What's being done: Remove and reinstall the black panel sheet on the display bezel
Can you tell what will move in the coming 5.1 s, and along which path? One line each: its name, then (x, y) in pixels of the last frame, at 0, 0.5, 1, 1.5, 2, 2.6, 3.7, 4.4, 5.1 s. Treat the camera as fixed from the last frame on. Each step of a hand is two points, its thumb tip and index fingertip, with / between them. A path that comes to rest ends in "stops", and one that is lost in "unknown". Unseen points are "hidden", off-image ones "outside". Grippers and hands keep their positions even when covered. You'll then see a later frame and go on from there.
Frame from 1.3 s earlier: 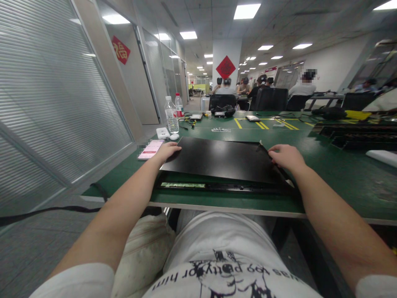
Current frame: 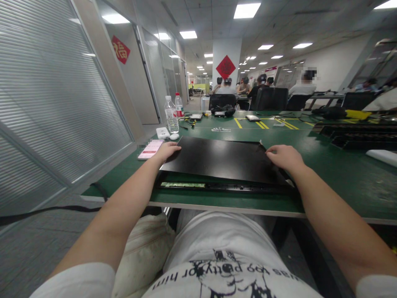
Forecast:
left hand: (184, 150)/(182, 147) (184, 149)/(181, 147) (185, 149)/(181, 147) (180, 148)/(179, 147) (181, 148)/(180, 147) (181, 149)/(180, 146) (182, 147)/(180, 144) (183, 155)/(179, 153) (182, 155)/(179, 156)

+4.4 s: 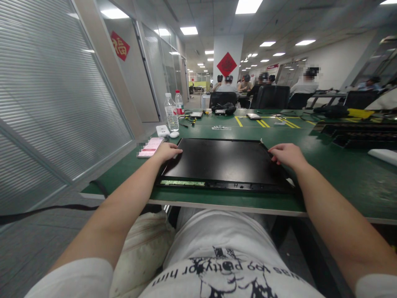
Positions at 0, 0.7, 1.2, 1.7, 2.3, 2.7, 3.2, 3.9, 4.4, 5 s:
left hand: (183, 153)/(179, 151) (182, 153)/(179, 154) (182, 153)/(180, 154) (176, 152)/(177, 150) (172, 156)/(178, 151) (171, 157)/(178, 152) (172, 157)/(178, 152) (174, 159)/(179, 150) (175, 170)/(180, 150) (180, 162)/(179, 151)
right hand: (271, 152)/(268, 154) (271, 152)/(268, 154) (271, 152)/(268, 154) (270, 152)/(268, 154) (270, 153)/(268, 154) (270, 153)/(268, 155) (272, 152)/(268, 153) (275, 161)/(266, 155) stops

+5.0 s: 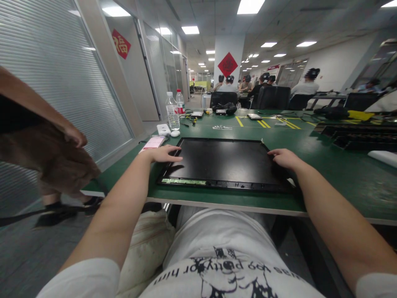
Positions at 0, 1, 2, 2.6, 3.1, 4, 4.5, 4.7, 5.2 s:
black panel sheet: (225, 160) (225, 160) (225, 160) (225, 158) (225, 156) (227, 150) stops
left hand: (182, 161)/(181, 150) (173, 155)/(180, 154) (177, 151)/(177, 148) (178, 150)/(179, 147) (182, 148)/(177, 142) (182, 143)/(177, 133) stops
right hand: (276, 161)/(266, 155) (276, 161)/(267, 155) (275, 160)/(267, 155) (276, 161)/(267, 155) (272, 160)/(269, 151) (270, 150)/(271, 148) stops

